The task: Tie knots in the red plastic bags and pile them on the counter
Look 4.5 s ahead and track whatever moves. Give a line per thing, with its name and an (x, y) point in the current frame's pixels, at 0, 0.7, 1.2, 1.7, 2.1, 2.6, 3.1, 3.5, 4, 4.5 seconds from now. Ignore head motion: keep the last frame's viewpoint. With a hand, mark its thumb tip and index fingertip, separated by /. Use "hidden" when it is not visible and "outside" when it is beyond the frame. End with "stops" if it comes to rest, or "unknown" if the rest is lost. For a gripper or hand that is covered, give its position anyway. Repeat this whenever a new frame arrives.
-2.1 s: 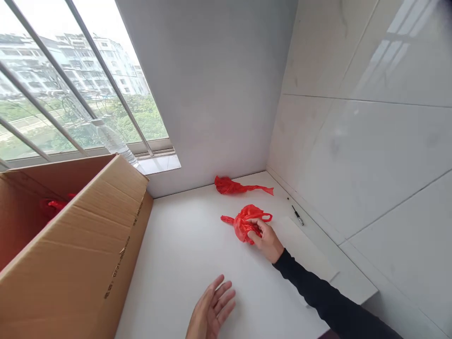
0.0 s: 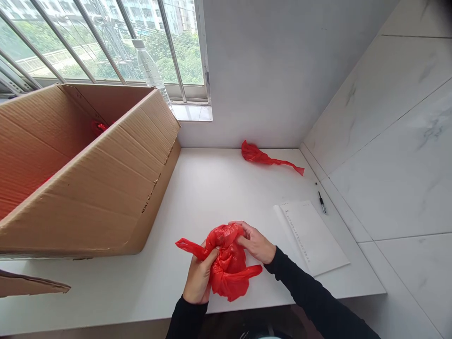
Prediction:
small knotted red plastic bag: (227, 261) (234, 250) (229, 248) (229, 247) (218, 246) (220, 239) (224, 239) (223, 239) (227, 250) (219, 237)
left hand: (223, 246)/(219, 229) (227, 250)/(229, 239) (218, 250)/(216, 230) (216, 247)/(216, 237) (214, 244)/(209, 232) (221, 244)/(219, 232) (229, 252)/(225, 235) (229, 249)/(227, 242) (216, 237)/(223, 234) (205, 228)/(204, 224)
right hand: (233, 235)/(228, 230) (234, 231)/(233, 223) (235, 235)/(231, 228) (233, 237)/(230, 224) (231, 257)/(228, 225) (236, 241)/(232, 222) (238, 232)/(236, 220) (239, 241)/(236, 232) (237, 253)/(233, 248) (236, 249)/(229, 245)

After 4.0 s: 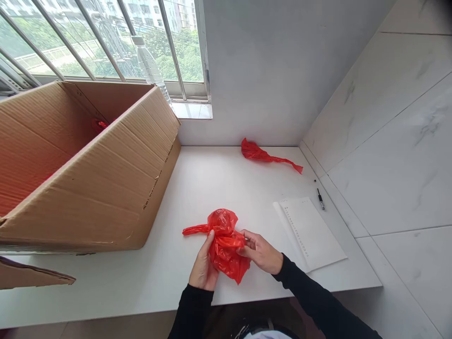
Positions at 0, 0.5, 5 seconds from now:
small knotted red plastic bag: (227, 245) (219, 232) (116, 226)
left hand: (216, 232)/(223, 230) (205, 223)/(205, 220) (120, 204)/(120, 209)

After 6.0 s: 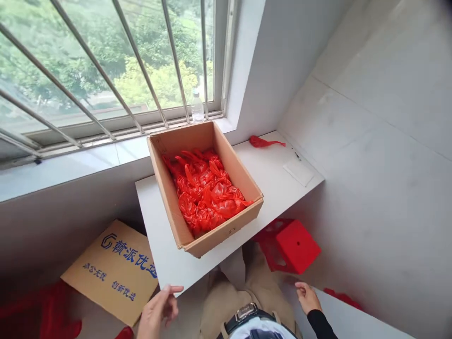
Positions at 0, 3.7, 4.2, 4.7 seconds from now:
left hand: (170, 294)/(181, 295) outside unknown

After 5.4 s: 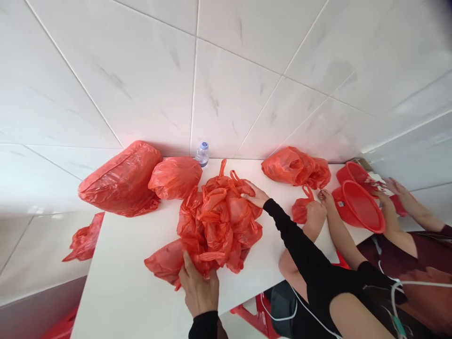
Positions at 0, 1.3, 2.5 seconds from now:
bunch of knotted red plastic bags: (214, 226) (203, 256) (203, 254)
left hand: (211, 262)/(186, 250) (184, 290)/(181, 254) (185, 277)/(187, 262)
right hand: (241, 192)/(246, 177) (228, 295)/(223, 244) (210, 273)/(209, 242)

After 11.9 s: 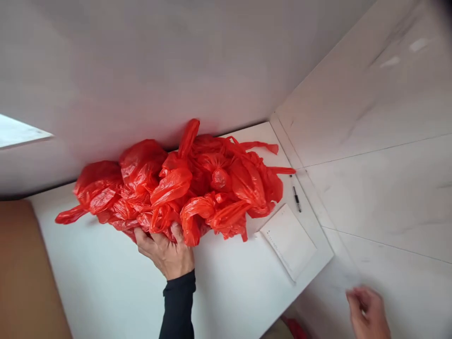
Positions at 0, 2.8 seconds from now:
bunch of knotted red plastic bags: (185, 188) outside

